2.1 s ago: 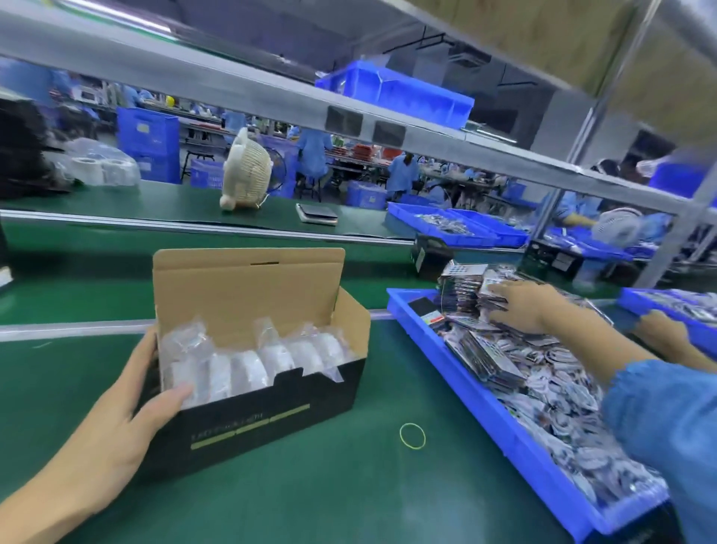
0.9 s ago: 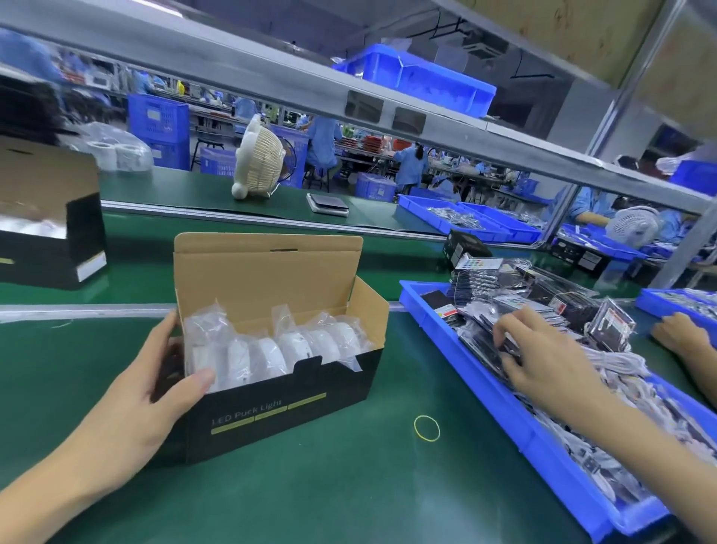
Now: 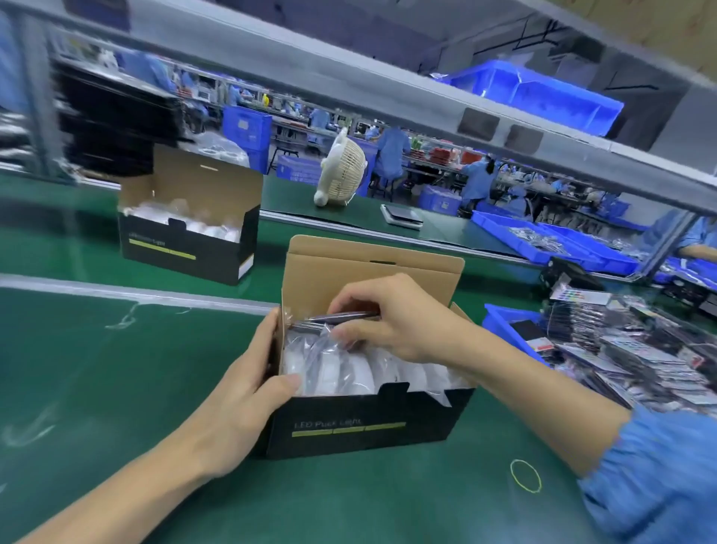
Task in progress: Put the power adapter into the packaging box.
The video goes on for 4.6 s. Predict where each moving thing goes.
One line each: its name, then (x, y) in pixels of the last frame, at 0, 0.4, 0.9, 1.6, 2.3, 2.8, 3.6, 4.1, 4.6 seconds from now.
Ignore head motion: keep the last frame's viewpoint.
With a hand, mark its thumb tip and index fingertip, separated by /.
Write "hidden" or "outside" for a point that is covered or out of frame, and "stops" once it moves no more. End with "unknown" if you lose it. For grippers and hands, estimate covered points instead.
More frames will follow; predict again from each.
black LED puck light box: (367, 361) (369, 359) (375, 344) (358, 326) (382, 358) (367, 350) (387, 356) (388, 349) (388, 347)
flat bagged remote control: (334, 321) (339, 320) (375, 336) (393, 327) (393, 327) (393, 327) hidden hidden hidden
coiled white USB cable: hidden hidden hidden hidden hidden hidden (316, 340) (308, 371) hidden
left hand: (303, 376)/(314, 299) (300, 379)/(302, 296) (347, 397)/(305, 353) (346, 406)/(325, 382) (393, 307)/(377, 278) (291, 332)/(297, 305) (330, 397)/(290, 287) (336, 407)/(296, 291) (344, 411)/(317, 303)
right hand: (334, 335)/(336, 325) (345, 322)/(333, 319) (405, 327)/(381, 330) (642, 419)/(643, 425) (656, 454)/(666, 446) unknown

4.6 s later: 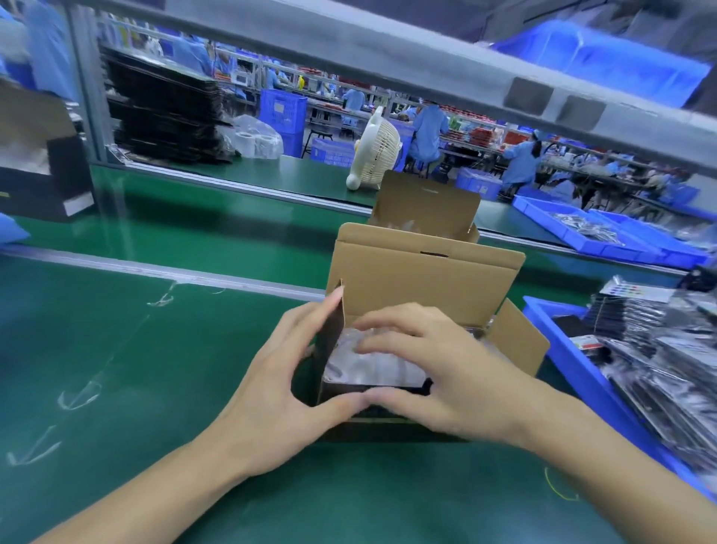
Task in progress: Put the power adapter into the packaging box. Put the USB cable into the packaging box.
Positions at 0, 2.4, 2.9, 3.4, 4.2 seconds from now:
black LED puck light box: (417, 337) (401, 392) (393, 370) (385, 219) (385, 219)
black LED puck light box: (39, 159) (39, 159) (39, 159) (39, 159) (232, 190)
left hand: (369, 399)/(345, 289) (356, 414)/(362, 378) (346, 373)/(370, 361) (303, 406)/(335, 369) (264, 323)/(215, 262)

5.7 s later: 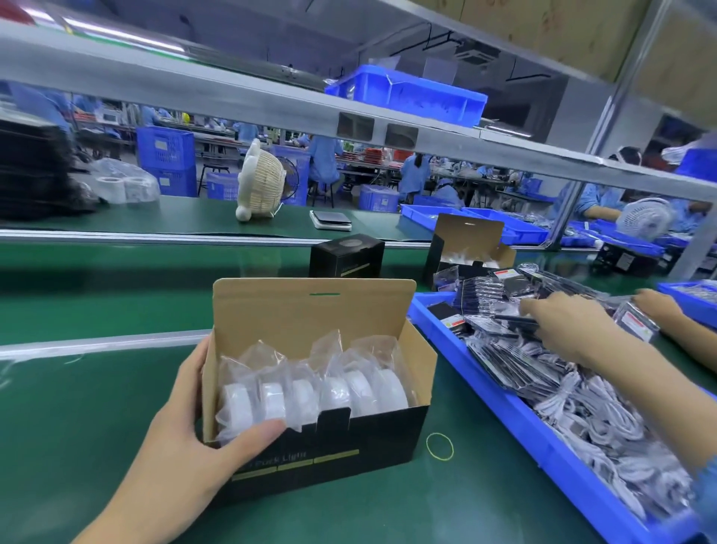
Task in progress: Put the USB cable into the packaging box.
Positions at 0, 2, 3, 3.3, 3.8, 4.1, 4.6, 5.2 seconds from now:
black LED puck light box: (317, 393) hidden (111, 424) (130, 412) (231, 398) (185, 403) (208, 405) (279, 405)
bagged remote with colored buttons: (515, 321) hidden (240, 335) (234, 364) (229, 372) (229, 372) (229, 372) hidden
flat bagged remote control: hidden hidden hidden hidden hidden (468, 308) (325, 344) (330, 362)

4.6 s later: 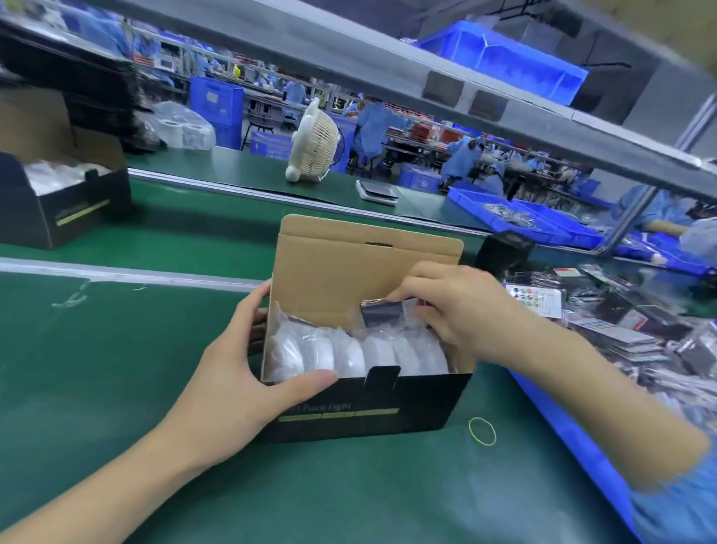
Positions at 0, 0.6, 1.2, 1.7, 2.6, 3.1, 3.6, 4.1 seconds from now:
black LED puck light box: (364, 340) (363, 342) (444, 404) (452, 414) (434, 393) stops
flat bagged remote control: (387, 312) (387, 330) hidden hidden hidden hidden hidden hidden
coiled white USB cable: hidden hidden (686, 397) (649, 359) (345, 387) (356, 378) (362, 363) (350, 384)
left hand: (327, 391)/(291, 278) (333, 387)/(292, 284) (392, 470)/(367, 328) (394, 481)/(378, 337) (338, 408)/(340, 325) (338, 401)/(342, 322) (338, 392)/(346, 322) (331, 394)/(347, 324)
right hand: (414, 300)/(388, 291) (415, 332)/(400, 347) (712, 434)/(676, 400) (691, 380)/(694, 351) (317, 406)/(332, 370) (333, 392)/(342, 365) (356, 366)/(336, 360) (362, 421)/(326, 434)

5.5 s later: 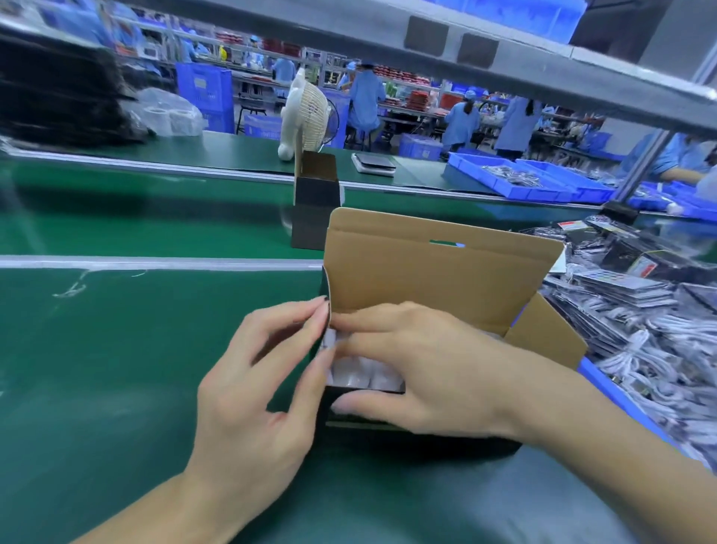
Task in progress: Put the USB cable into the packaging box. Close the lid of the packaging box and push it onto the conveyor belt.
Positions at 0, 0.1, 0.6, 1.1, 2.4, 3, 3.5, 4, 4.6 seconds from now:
black LED puck light box: (431, 339) (455, 350) (462, 346) (451, 351) (419, 325) (406, 328) (388, 326) (360, 308) (414, 190)
black LED puck light box: (316, 196) (316, 196) (316, 196) (316, 196) (316, 196) (316, 196) (316, 196) (316, 196) (461, 197)
left hand: (319, 347)/(324, 308) (327, 354)/(343, 328) (340, 350)/(337, 272) (346, 369)/(326, 334) (362, 390)/(377, 351) (363, 391)/(373, 347) (368, 375)/(367, 355) (344, 338)/(346, 324) (293, 360)/(305, 345)
right hand: (331, 403)/(328, 364) (324, 411)/(359, 379) (561, 366)/(557, 305) (491, 345)/(467, 346) unknown

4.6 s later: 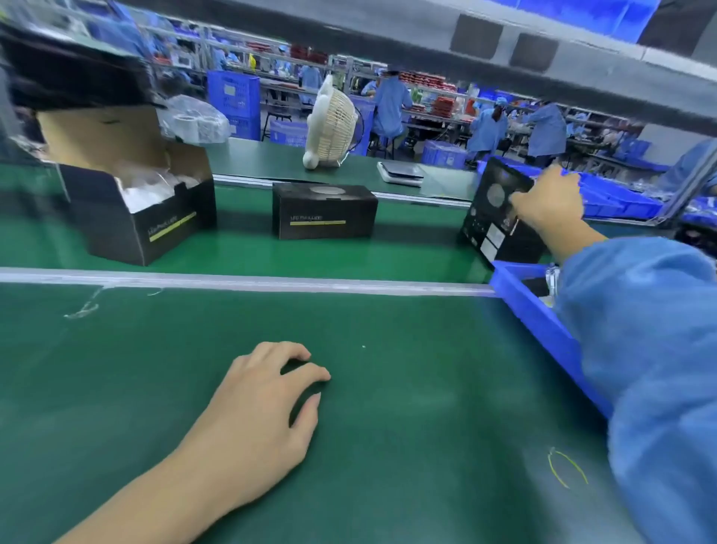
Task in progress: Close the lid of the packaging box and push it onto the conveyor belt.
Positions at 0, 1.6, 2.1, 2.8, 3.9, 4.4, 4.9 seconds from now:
black LED puck light box: (504, 215) (347, 324) (340, 297) (343, 297) (412, 347) (423, 352) (430, 351)
bagged remote with colored buttons: (600, 291) (600, 291) (579, 289) (586, 311) (369, 305) (383, 307) (362, 295)
left hand: (314, 401)/(327, 384) (414, 354)/(285, 236) (342, 356)/(279, 214) (330, 338)/(230, 217) (386, 402)/(322, 239) (389, 408)/(329, 242) (382, 400)/(328, 243)
right hand: (509, 196)/(545, 186) (596, 245)/(594, 230) (584, 302)/(585, 268) (554, 344)/(624, 333) (389, 308)/(378, 289) (397, 293)/(396, 281) (382, 302)/(385, 294)

